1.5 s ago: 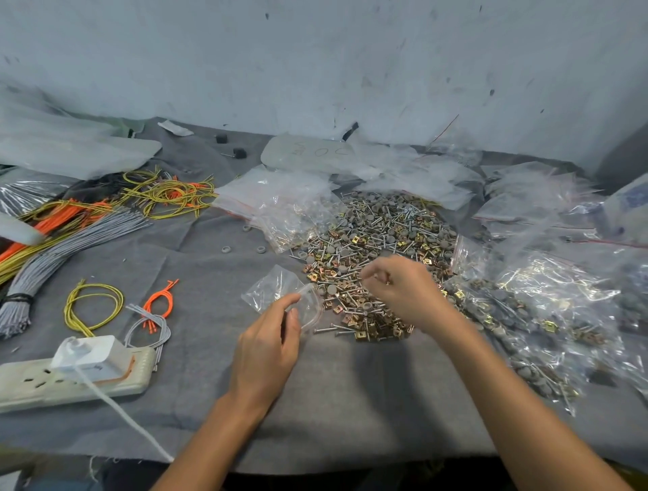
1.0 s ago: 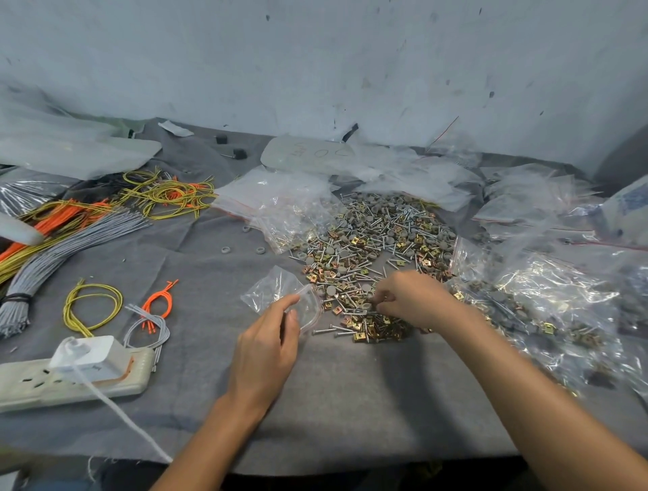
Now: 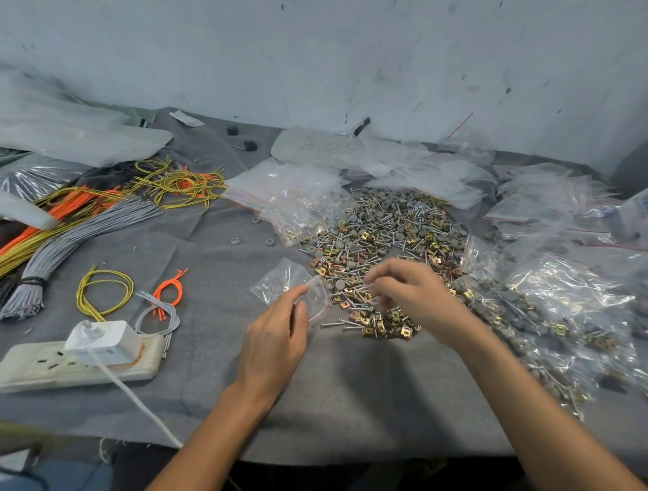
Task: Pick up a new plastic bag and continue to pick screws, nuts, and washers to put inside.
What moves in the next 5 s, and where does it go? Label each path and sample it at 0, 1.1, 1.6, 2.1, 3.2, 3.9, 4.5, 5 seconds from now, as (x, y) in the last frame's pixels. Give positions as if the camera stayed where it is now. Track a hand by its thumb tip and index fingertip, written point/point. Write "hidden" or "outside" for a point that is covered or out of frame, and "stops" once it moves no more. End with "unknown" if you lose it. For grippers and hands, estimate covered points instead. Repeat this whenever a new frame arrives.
right hand: (377, 284)/(367, 286) (393, 305)/(388, 302) (388, 291)/(389, 294) (306, 300)/(304, 294) (379, 303)/(374, 300) (401, 281)/(400, 285) (302, 301)/(300, 298) (364, 278)/(362, 279)

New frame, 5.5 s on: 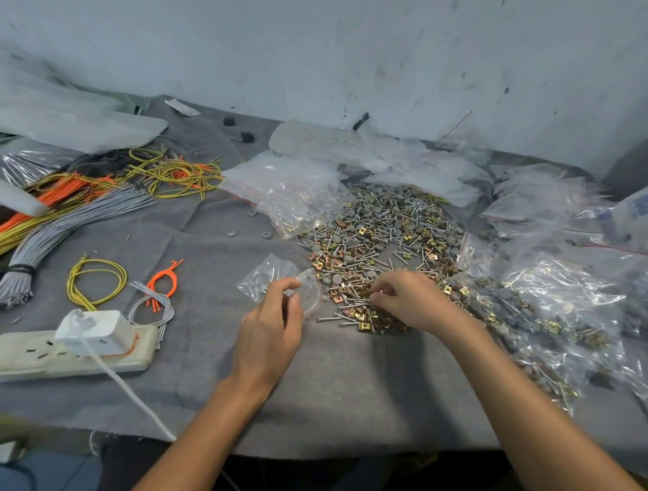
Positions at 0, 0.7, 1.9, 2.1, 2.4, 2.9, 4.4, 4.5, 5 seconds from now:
right hand: (370, 296)/(371, 296) (320, 299)/(315, 296) (341, 277)/(328, 267) (342, 273)/(336, 265) (310, 302)/(308, 299) (361, 279)/(354, 276) (336, 269)/(333, 274) (331, 278)/(327, 281) (333, 292)/(337, 289)

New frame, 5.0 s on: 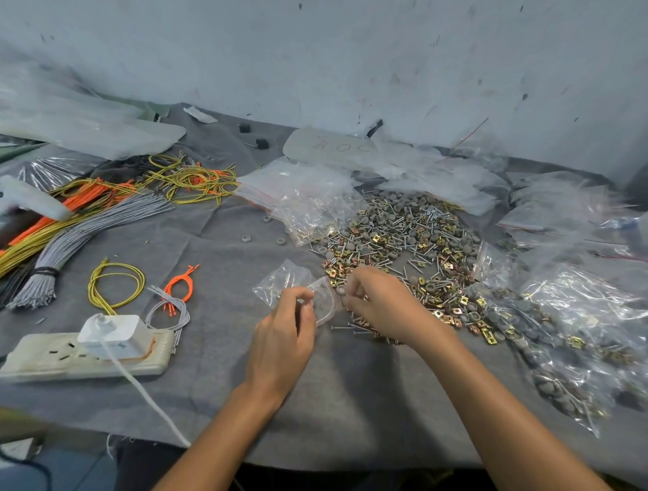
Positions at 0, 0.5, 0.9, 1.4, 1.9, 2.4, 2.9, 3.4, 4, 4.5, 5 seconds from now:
right hand: (348, 301)/(352, 298) (323, 307)/(317, 303) (415, 276)/(406, 275) (375, 285)/(374, 280) (319, 311)/(313, 306) (386, 276)/(394, 286) (371, 270)/(374, 275) (332, 309)/(325, 306) (411, 315)/(408, 310) (403, 319)/(399, 306) (376, 293)/(385, 301)

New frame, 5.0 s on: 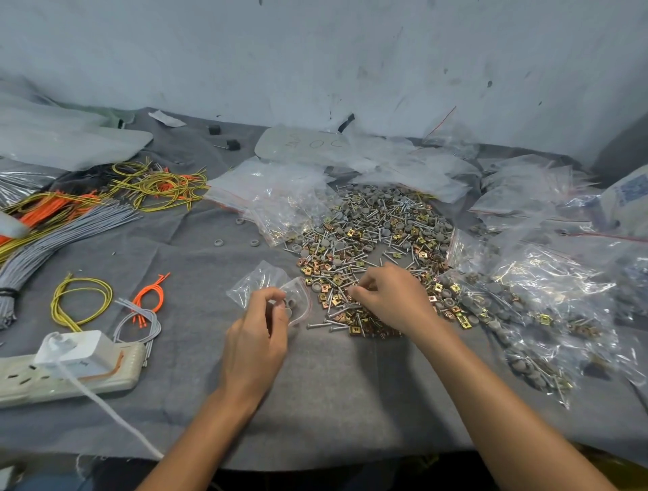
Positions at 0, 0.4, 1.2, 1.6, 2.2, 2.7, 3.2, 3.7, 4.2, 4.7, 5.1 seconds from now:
right hand: (350, 286)/(360, 294) (362, 274)/(361, 274) (310, 309)/(313, 297) (286, 307)/(287, 298) (340, 288)/(343, 284) (348, 282)/(340, 269) (286, 301)/(287, 298) (366, 292)/(360, 287) (371, 287)/(370, 282) (287, 305)/(283, 299) (350, 273)/(349, 277)

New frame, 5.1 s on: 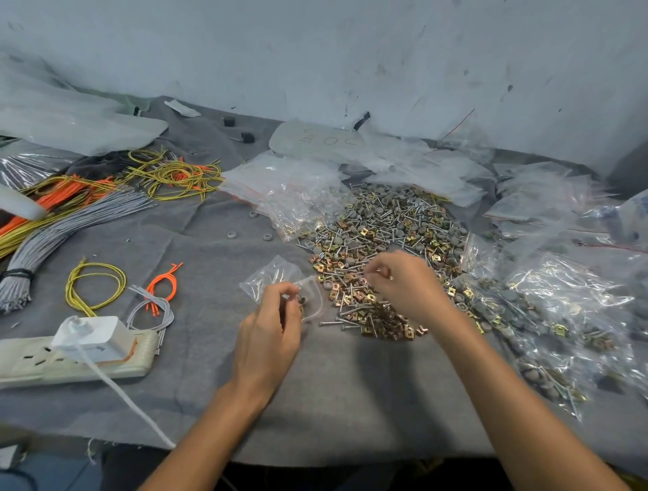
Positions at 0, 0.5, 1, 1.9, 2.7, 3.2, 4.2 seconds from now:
right hand: (365, 273)/(363, 276) (389, 280)/(394, 293) (317, 305)/(308, 300) (372, 295)/(377, 288) (383, 290)/(377, 274) (308, 311)/(309, 302) (340, 277)/(343, 271)

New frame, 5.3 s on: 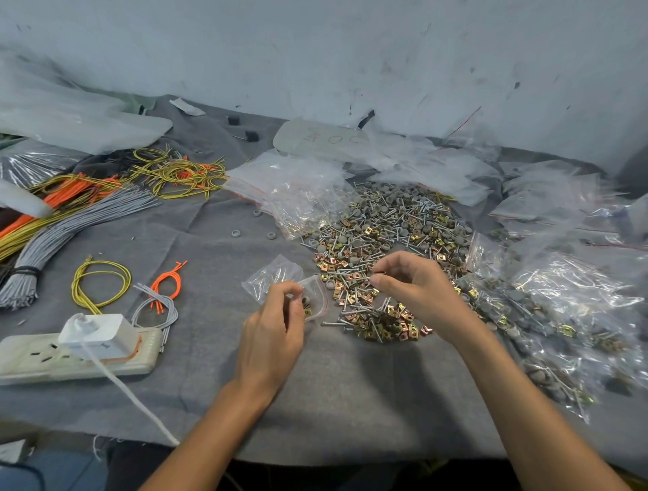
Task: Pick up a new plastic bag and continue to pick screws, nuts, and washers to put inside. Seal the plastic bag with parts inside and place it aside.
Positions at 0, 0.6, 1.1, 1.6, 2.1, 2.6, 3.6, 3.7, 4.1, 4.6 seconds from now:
small clear zip bag: (281, 281) (283, 282) (279, 280) (284, 282) (292, 292) (308, 289) (368, 351) (371, 360) (390, 347) (407, 347)
left hand: (296, 302)/(298, 291) (296, 302)/(298, 291) (298, 302)/(300, 290) (296, 300)/(298, 290) (322, 349)/(306, 323) (303, 313)/(300, 307) (356, 303)/(354, 291) (362, 307)/(358, 309) (363, 301)/(373, 301) (385, 274)/(390, 284)
right hand: (372, 280)/(373, 276) (345, 313)/(342, 301) (310, 299)/(298, 288) (341, 292)/(332, 285) (327, 287)/(316, 283) (329, 269)/(316, 267) (353, 316)/(356, 296) (366, 315)/(367, 306) (385, 303)/(385, 303) (414, 283)/(418, 288)

